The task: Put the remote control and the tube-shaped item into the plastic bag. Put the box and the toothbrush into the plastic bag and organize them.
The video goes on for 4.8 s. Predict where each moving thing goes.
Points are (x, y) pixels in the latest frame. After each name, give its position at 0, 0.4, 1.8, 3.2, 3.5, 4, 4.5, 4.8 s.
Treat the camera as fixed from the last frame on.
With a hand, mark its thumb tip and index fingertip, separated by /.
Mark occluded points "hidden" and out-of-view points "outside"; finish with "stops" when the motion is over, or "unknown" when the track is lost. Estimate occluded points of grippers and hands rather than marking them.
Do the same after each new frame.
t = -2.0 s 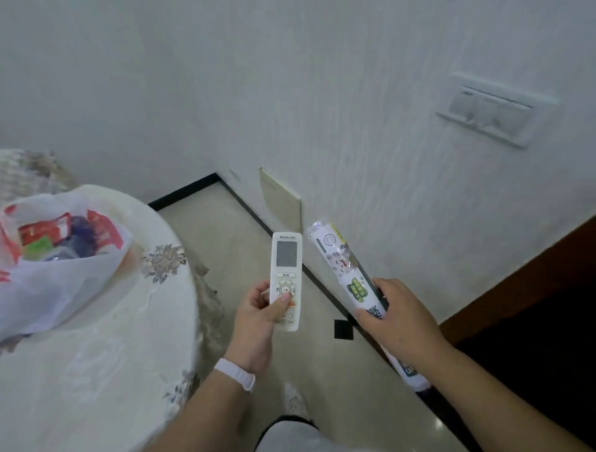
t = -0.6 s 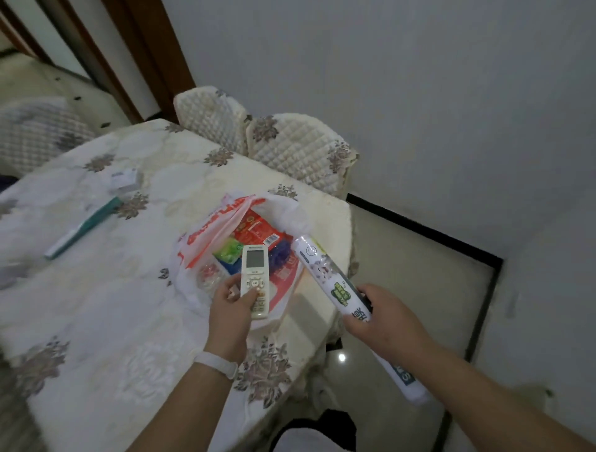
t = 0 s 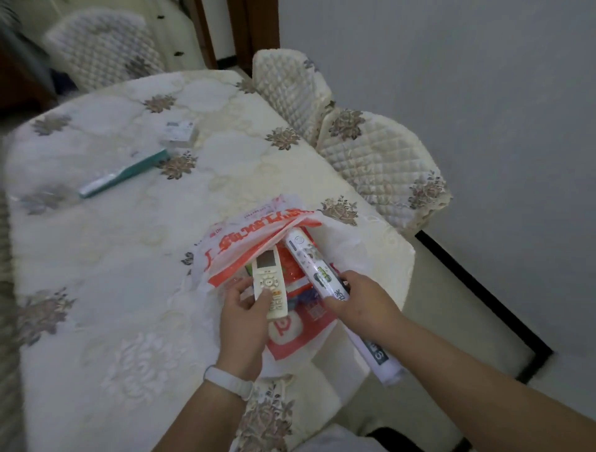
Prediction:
white remote control: (269, 280) (254, 272) (219, 293) (202, 322) (202, 322) hidden hidden hidden
white tube-shaped roll: (339, 299) (311, 286) (266, 283) (269, 286) stops
left hand: (267, 288)/(257, 277) (256, 279)/(250, 263) (229, 317)/(216, 298) outside outside unknown
right hand: (325, 296)/(333, 283) (287, 273)/(291, 260) (251, 278)/(255, 247) outside outside outside outside outside

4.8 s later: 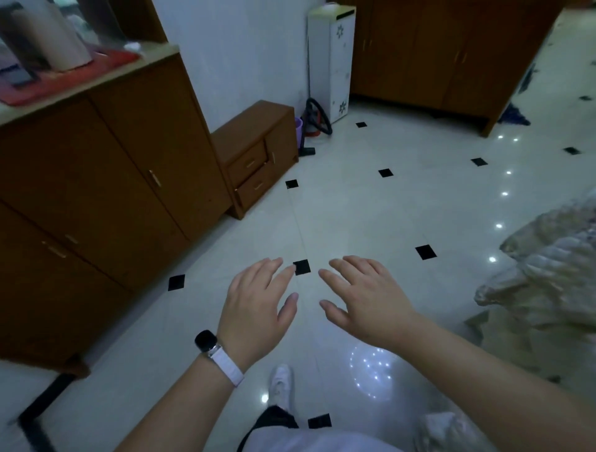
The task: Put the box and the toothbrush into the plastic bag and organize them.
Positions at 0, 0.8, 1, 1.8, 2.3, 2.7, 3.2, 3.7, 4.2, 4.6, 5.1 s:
left hand: (292, 294)/(288, 271) (339, 166)/(345, 157) (377, 148)/(382, 141) (532, 116)/(543, 114) (594, 98)/outside outside outside outside outside outside outside
right hand: (326, 300)/(330, 274) (367, 176)/(380, 172) (404, 162)/(416, 162) (559, 134)/(575, 143) outside outside outside outside outside outside outside

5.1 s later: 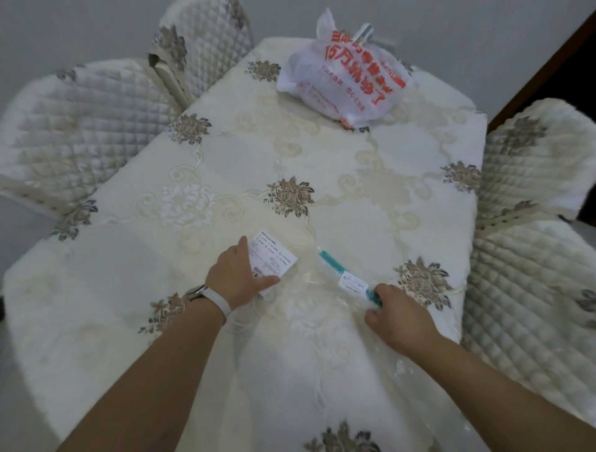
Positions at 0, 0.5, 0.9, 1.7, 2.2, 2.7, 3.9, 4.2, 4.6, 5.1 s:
small white box: (269, 259) (313, 279) outside outside outside outside outside outside outside outside
teal toothbrush in clear wrapper: (359, 286) (432, 295) outside outside outside outside outside (549, 5) outside outside
left hand: (279, 278)/(242, 238) (308, 281)/(296, 285) outside outside outside outside (583, 4)/(578, 1) outside outside outside
right hand: (368, 307)/(372, 297) (449, 331)/(458, 327) outside outside outside outside outside (572, 1)/outside outside outside

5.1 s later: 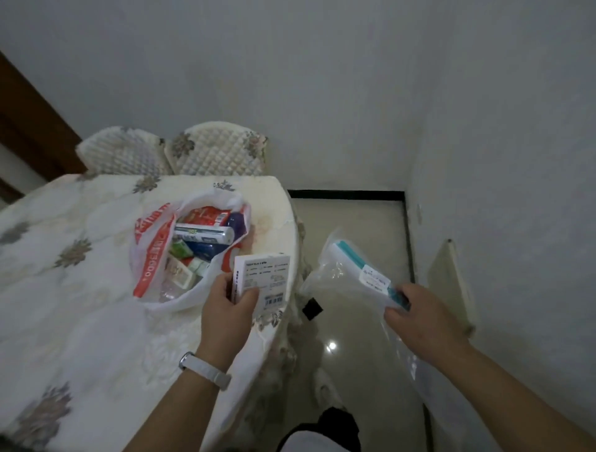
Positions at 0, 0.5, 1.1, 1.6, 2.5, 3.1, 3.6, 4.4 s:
small white box: (262, 283) (194, 221) (201, 219) (211, 220) (206, 231) stops
teal toothbrush in clear wrapper: (378, 280) (303, 202) (263, 181) (246, 171) (216, 219) (171, 244) (169, 246) (169, 254)
white plastic bag with red print: (188, 250) (188, 250) (188, 250) (188, 250) (190, 246) (179, 251) (182, 251) (175, 243)
left hand: (253, 287)/(247, 279) (187, 226)/(180, 216) (201, 221)/(197, 209) (216, 213)/(211, 207) (162, 280)/(131, 290) (124, 312)/(137, 316) (171, 305)/(167, 300) (145, 310)/(145, 314)
right hand: (388, 308)/(390, 297) (311, 216)/(311, 208) (274, 192)/(274, 189) (260, 175)/(261, 173) (229, 213)/(222, 211) (187, 235)/(185, 232) (185, 239)/(187, 237) (186, 248)/(189, 245)

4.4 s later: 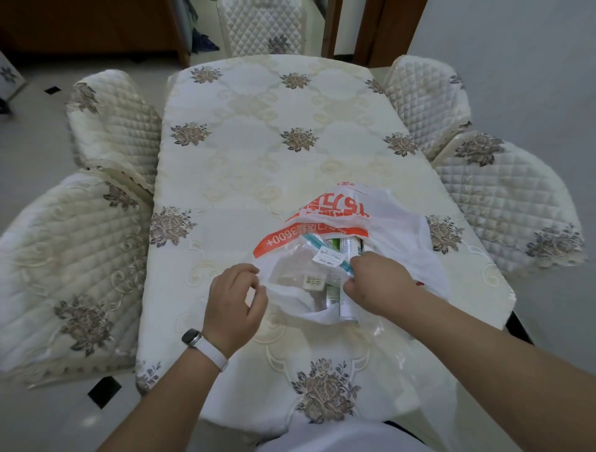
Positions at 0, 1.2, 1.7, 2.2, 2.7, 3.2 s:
teal toothbrush in clear wrapper: (333, 258) (313, 261) (317, 275) (322, 285) stops
white plastic bag with red print: (349, 250) (344, 250) (345, 250) (345, 252) (352, 260) (358, 268)
left hand: (259, 286)/(257, 285) (248, 284)/(256, 279) (247, 335)/(254, 333) (277, 333)/(267, 346) (295, 369)/(294, 344) (268, 376)/(274, 380)
right hand: (350, 275)/(355, 273) (317, 279)/(327, 281) (313, 222)/(316, 223) (373, 274)/(376, 259) (435, 297)/(437, 296) (490, 333)/(502, 344)

